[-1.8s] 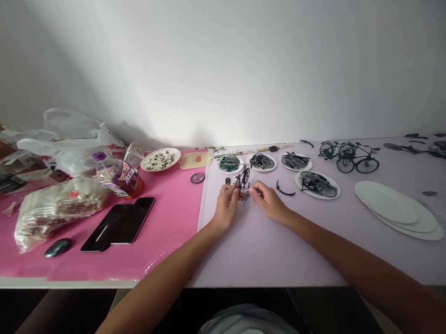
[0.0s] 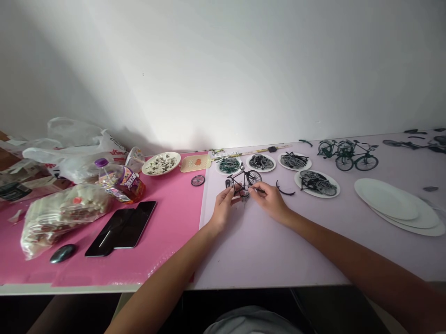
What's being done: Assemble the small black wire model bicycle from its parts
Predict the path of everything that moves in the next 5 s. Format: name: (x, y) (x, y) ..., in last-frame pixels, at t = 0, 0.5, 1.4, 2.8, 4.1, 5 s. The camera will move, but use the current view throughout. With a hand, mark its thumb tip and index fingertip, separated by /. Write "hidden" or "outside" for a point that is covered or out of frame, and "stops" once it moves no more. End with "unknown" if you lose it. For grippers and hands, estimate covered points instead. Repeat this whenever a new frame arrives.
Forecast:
partly assembled black model bicycle: (242, 183) (244, 181) (244, 188) (238, 188) (223, 182) (232, 186)
left hand: (236, 187)/(241, 187) (245, 198)/(244, 190) (246, 203)/(249, 190) (250, 193)/(251, 197) (230, 182)/(232, 188) (240, 189)/(242, 197)
right hand: (249, 190)/(250, 193) (251, 187)/(253, 193) (253, 184)/(254, 193) (249, 192)/(247, 196) (237, 185)/(242, 188) (244, 190)/(258, 191)

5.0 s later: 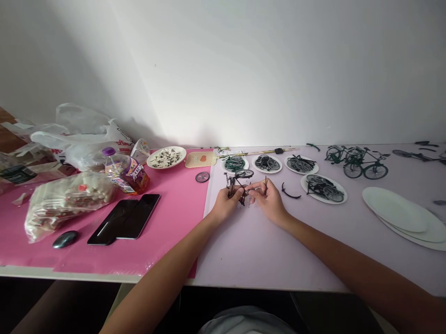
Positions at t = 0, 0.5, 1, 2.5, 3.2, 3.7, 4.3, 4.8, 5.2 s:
partly assembled black model bicycle: (238, 185) (239, 186) (240, 186) (239, 184) (238, 182) (237, 183) (223, 176) (223, 177) (228, 180)
small screwdriver: (266, 186) (265, 187) (263, 186) (262, 189) (261, 190) (261, 190) (240, 193) (242, 201) (247, 195)
small black bicycle rear rack: (232, 183) (232, 183) (232, 183) (232, 183) (232, 183) (232, 183) (232, 183) (236, 190) (242, 193)
left hand: (246, 188)/(246, 196) (247, 189)/(245, 198) (249, 189)/(247, 199) (246, 187)/(246, 190) (246, 188)/(246, 188) (246, 188)/(245, 188) (227, 179)/(229, 178) (228, 181)/(230, 181) (232, 185)/(234, 184)
right hand: (250, 189)/(263, 191) (250, 188)/(264, 191) (248, 191)/(262, 192) (249, 189)/(262, 193) (249, 189)/(261, 193) (248, 190)/(262, 195) (239, 204)/(235, 194) (239, 204)/(241, 203) (244, 198)/(253, 199)

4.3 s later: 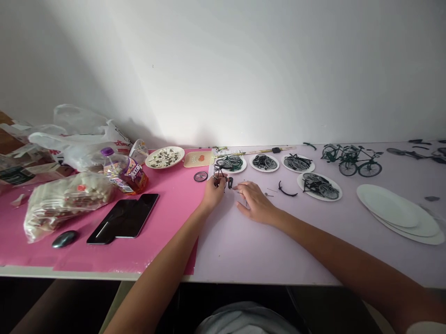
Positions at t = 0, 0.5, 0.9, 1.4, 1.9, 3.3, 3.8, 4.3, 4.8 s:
partly assembled black model bicycle: (221, 175) (222, 176) (226, 180) (227, 180) (227, 180) (234, 183) (234, 184) (231, 182) (235, 184)
small screwdriver: (238, 192) (240, 200) (245, 194) (248, 193) hidden (253, 192) stops
small black bicycle rear rack: (230, 183) (234, 189) (240, 192) (242, 191) (244, 190) (241, 189) (240, 195) (242, 195) (239, 199)
left hand: (225, 178)/(227, 178) (226, 181)/(228, 180) (230, 184)/(232, 183) (231, 184)/(234, 184) (233, 185)/(235, 184) (239, 189)/(240, 188) (240, 189)/(241, 188) (238, 187)/(238, 185) (244, 190)/(244, 189)
right hand: (237, 203)/(233, 193) (237, 203)/(239, 202) (242, 197)/(251, 198) (245, 193)/(251, 195) (248, 191)/(248, 195) (244, 190)/(258, 192) stops

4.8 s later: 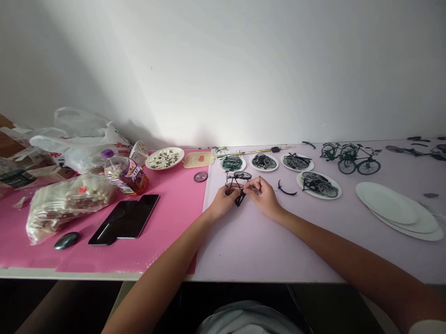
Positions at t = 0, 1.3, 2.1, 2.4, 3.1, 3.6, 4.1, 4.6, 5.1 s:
partly assembled black model bicycle: (235, 184) (236, 183) (224, 177) stops
small screwdriver: (255, 189) (257, 187) (254, 188) (251, 197) (248, 200) (249, 198) (253, 194) stops
small black bicycle rear rack: (239, 199) (242, 193) (234, 182) stops
left hand: (243, 190)/(243, 189) (246, 199)/(245, 192) (240, 188)/(235, 183) stops
right hand: (244, 188)/(258, 190) (245, 186)/(258, 190) (249, 189)/(258, 187) (245, 196)/(253, 198) (241, 204)/(250, 201) (242, 200)/(251, 199) (249, 196)/(255, 197) (249, 198)/(252, 201) (249, 198)/(256, 198)

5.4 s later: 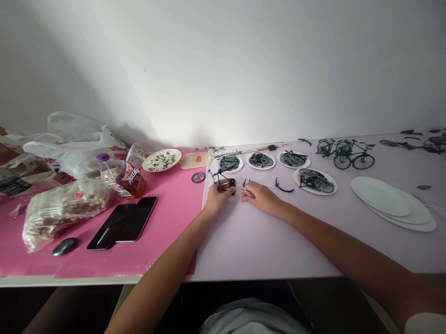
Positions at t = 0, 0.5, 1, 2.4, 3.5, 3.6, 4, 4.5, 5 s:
partly assembled black model bicycle: (222, 178) (222, 179) (223, 179) (232, 181) stops
small screwdriver: (251, 195) (252, 193) hidden (253, 190) (257, 185) (256, 185) (256, 185) (255, 186) (256, 183)
small black bicycle rear rack: (232, 183) (232, 182) (233, 183) (239, 189) stops
left hand: (237, 188)/(232, 183) (237, 188)/(233, 183) (238, 188)/(234, 183) (245, 196)/(243, 189) (246, 195)/(242, 188) (245, 195)/(242, 189) (242, 197)/(242, 191) stops
right hand: (244, 198)/(252, 197) (247, 196)/(254, 195) (247, 196)/(248, 198) (243, 190)/(254, 190) (242, 190)/(255, 186) stops

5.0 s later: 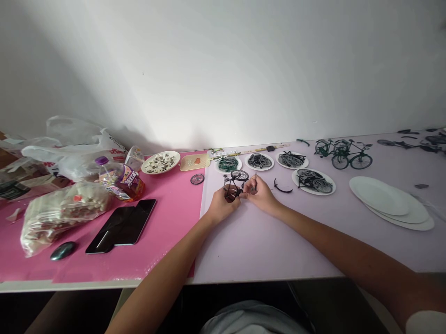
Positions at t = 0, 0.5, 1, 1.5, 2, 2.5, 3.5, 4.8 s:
small screwdriver: (255, 184) (256, 184) (256, 184) (254, 184) (253, 185) (253, 186) hidden (248, 190)
left hand: (240, 200)/(238, 194) (240, 198)/(240, 195) (240, 198)/(238, 194) (240, 196)/(236, 190) (240, 192)/(235, 188) (242, 193)/(235, 189) (241, 192)/(234, 188) (237, 191)/(232, 186)

